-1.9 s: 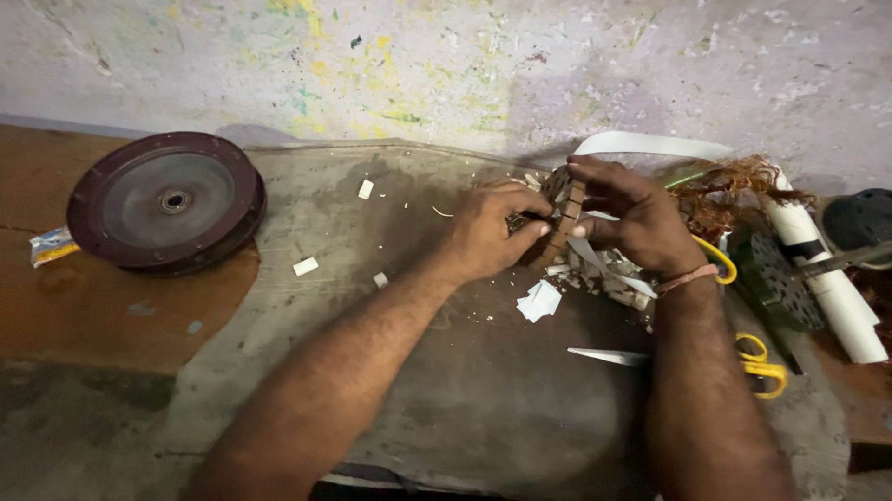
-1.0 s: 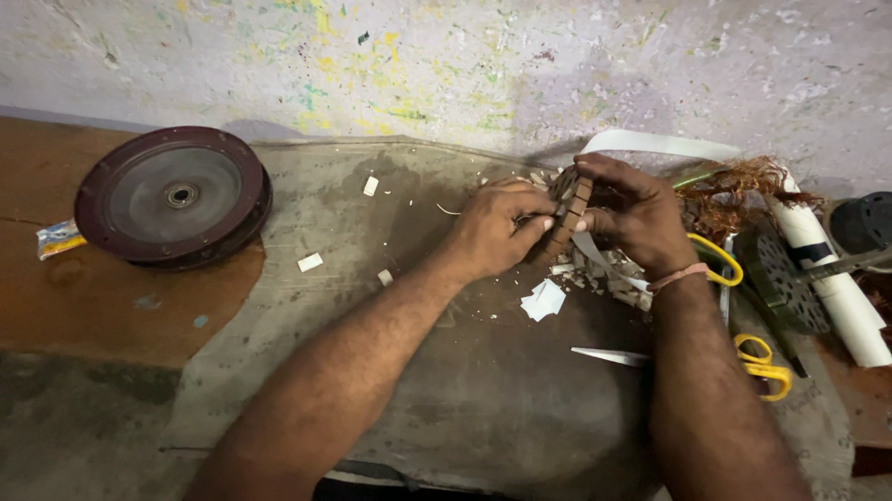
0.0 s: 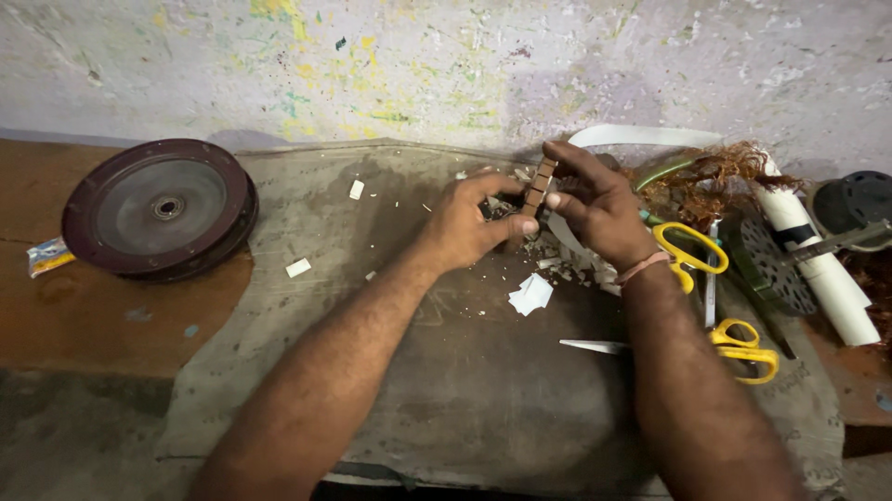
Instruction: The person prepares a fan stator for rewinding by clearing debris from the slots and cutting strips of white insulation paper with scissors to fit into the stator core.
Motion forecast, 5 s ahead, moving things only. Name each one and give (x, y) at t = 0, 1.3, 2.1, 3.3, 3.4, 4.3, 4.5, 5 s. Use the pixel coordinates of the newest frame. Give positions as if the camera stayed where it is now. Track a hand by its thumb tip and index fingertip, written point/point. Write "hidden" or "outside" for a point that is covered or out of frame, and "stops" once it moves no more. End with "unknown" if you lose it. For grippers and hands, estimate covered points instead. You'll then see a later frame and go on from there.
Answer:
rusty slotted fan stator: (535, 192) (488, 190) (491, 188) (502, 192) (503, 192) (512, 196) stops
left hand: (532, 228)/(519, 191) (482, 186)/(487, 171) (477, 181)/(481, 167) (460, 161)/(456, 159) (460, 161)/(455, 159) (577, 324)/(577, 311) (579, 324)/(576, 316) (575, 324)/(576, 319)
right hand: (546, 201)/(546, 146) (511, 198)/(497, 167) (525, 208)/(499, 169) (560, 302)/(528, 286) (563, 303)/(536, 286) (596, 328)/(588, 306) (594, 329)/(598, 309) (595, 333)/(592, 316)

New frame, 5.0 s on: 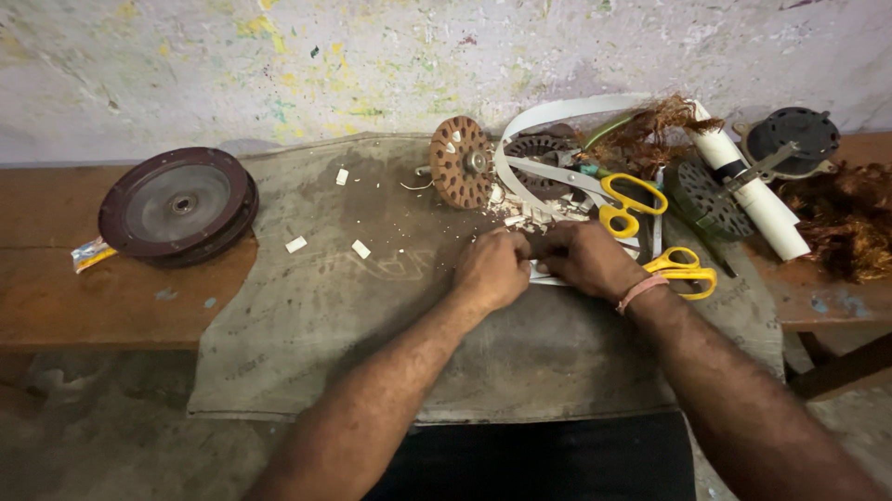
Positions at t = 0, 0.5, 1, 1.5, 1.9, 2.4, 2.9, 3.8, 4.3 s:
smaller yellow-handled scissors: (652, 273) (652, 273) (652, 273) (652, 273) (652, 273) (716, 255) (659, 276) (649, 275) (642, 277)
small white insulation paper piece: (537, 269) (535, 270) (533, 271) (532, 269) (539, 262) (545, 262) (543, 258) (543, 255) (536, 248)
left hand: (524, 261)/(525, 257) (524, 261)/(524, 262) (523, 263)/(524, 264) (522, 265)/(522, 265) (507, 271)/(531, 261) (535, 270)/(529, 262) (538, 274)/(531, 271) (535, 279)/(527, 272) (546, 285)/(530, 266)
right hand: (543, 267)/(540, 254) (541, 268)/(536, 256) (539, 269)/(543, 262) (553, 270)/(547, 266) (571, 268)/(556, 262) (614, 254)/(594, 240) (559, 256)/(567, 246) (558, 253)/(547, 241) (555, 266)/(552, 254)

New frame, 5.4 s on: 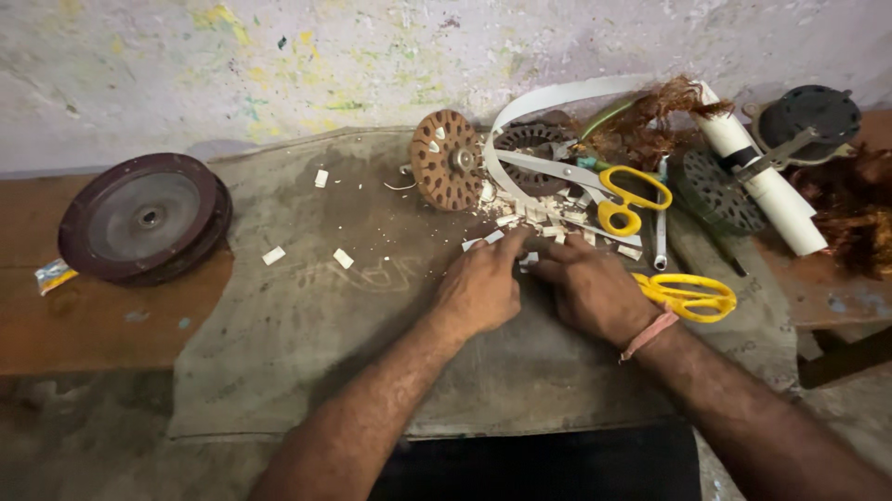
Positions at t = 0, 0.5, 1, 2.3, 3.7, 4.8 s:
large yellow-handled scissors: (601, 185) (601, 185) (601, 185) (671, 206) (554, 239) (555, 246)
small white insulation paper piece: (530, 257) (530, 264) (534, 264) (499, 206) (524, 116) (519, 117)
left hand: (509, 283)/(521, 227) (509, 282)/(522, 239) (523, 253)/(521, 229) (502, 209)/(500, 186) (527, 130)/(525, 107) (527, 127)/(525, 106)
right hand: (559, 289)/(530, 267) (563, 304)/(537, 279) (568, 303)/(546, 290) (664, 260)/(667, 191) (559, 310)/(549, 240) (558, 313)/(546, 248)

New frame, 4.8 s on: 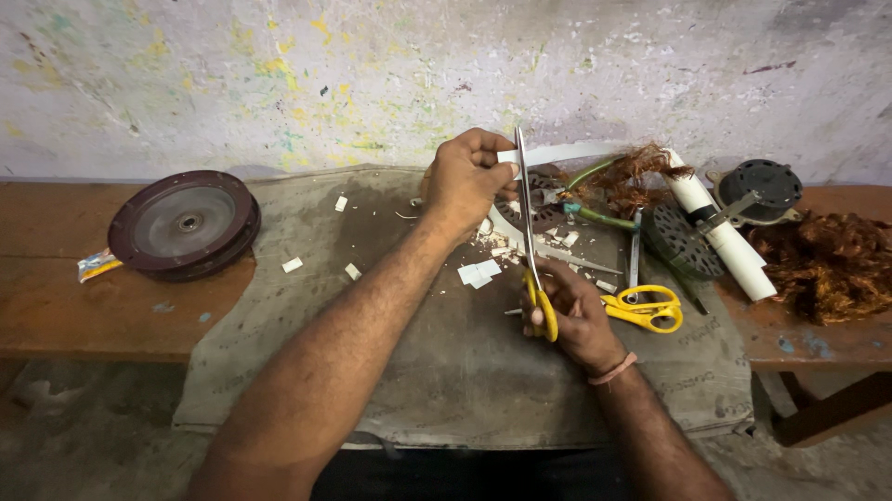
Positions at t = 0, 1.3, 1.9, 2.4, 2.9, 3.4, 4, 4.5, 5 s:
large yellow-handled scissors: (532, 264) (572, 219) (579, 224) stops
smaller yellow-handled scissors: (613, 306) (613, 306) (613, 306) (613, 306) (613, 306) (613, 306) (613, 306) (613, 306) (651, 321)
small white insulation paper piece: (507, 157) (510, 295) stops
left hand: (513, 166)/(512, 149) (498, 291)/(506, 288) (504, 290)/(508, 262) (504, 291)/(510, 256) (501, 293)/(509, 271) (498, 295)/(506, 264) (498, 299)/(518, 263) (490, 307)/(507, 290) (506, 306)/(501, 274)
right hand: (531, 316)/(525, 264) (587, 237)/(581, 225) (526, 296)/(514, 282) (523, 296)/(507, 280) (527, 294)/(511, 287) (524, 296)/(510, 293) (538, 309)/(510, 292) (554, 318)/(536, 304) (567, 309)/(550, 297)

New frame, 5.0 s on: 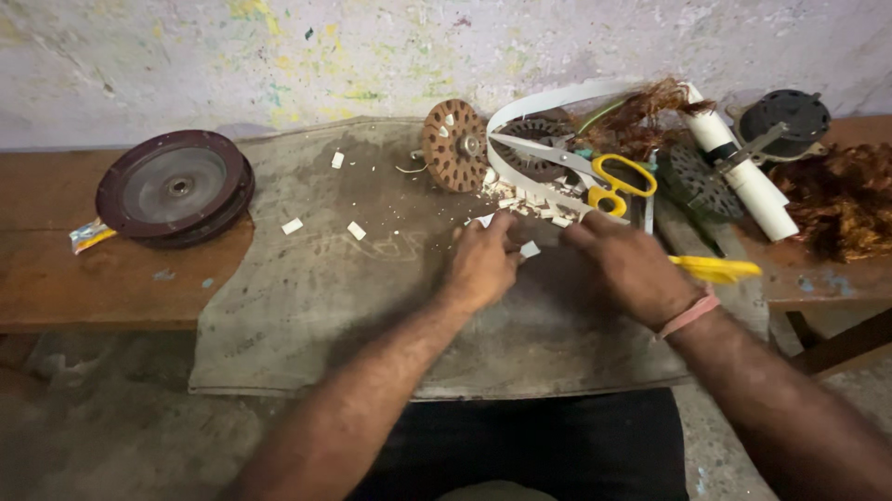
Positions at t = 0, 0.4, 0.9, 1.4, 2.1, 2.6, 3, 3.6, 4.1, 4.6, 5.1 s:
smaller yellow-handled scissors: (680, 266) (661, 268) (646, 255) (647, 269) (642, 273) (626, 251) (632, 257) (638, 267) (636, 246) (656, 252) (656, 252)
small white insulation paper piece: (530, 249) (535, 241) (535, 234) (537, 238) (527, 234) (523, 234) (525, 237) (527, 233) (527, 237) (523, 131) (481, 74)
left hand: (521, 256)/(515, 222) (529, 258)/(526, 195) (528, 258)/(523, 199) (529, 257)/(523, 198) (525, 268)/(492, 196) (517, 265)/(489, 194) (503, 247)/(524, 190) (505, 245)/(521, 203) (520, 237)/(529, 207) (515, 139)/(526, 107) (475, 80)/(479, 62)
right hand: (588, 256)/(570, 244) (559, 237)/(562, 224) (546, 240)/(534, 222) (552, 231)/(556, 227) (550, 243)/(545, 224) (541, 256)/(529, 235) (550, 251)/(529, 232) (561, 272)/(541, 252) (566, 271)/(549, 260) (525, 133)/(520, 131) (489, 76)/(495, 72)

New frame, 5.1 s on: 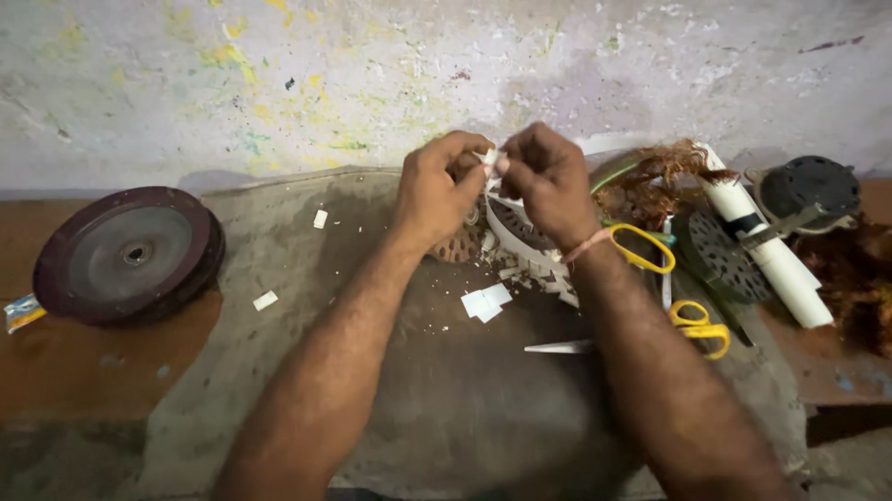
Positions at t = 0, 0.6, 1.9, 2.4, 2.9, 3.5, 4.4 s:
rusty slotted fan stator: (454, 237) (454, 237) (454, 237) (454, 237) (447, 211) (456, 208) (454, 208)
small white insulation paper piece: (489, 159) (487, 195) (483, 193) (481, 200) (463, 207) (461, 213) hidden
left hand: (482, 165)/(487, 146) (478, 188)/(476, 184) (474, 199)/(483, 184) (478, 198)/(482, 192) (427, 158)/(453, 154) (441, 156)/(446, 160) (437, 153)/(451, 162)
right hand: (498, 160)/(505, 156) (503, 195)/(511, 196) (489, 194)/(496, 171) (491, 205)/(492, 186) (465, 222)/(470, 204) (466, 230)/(470, 219) (465, 233)/(462, 223)

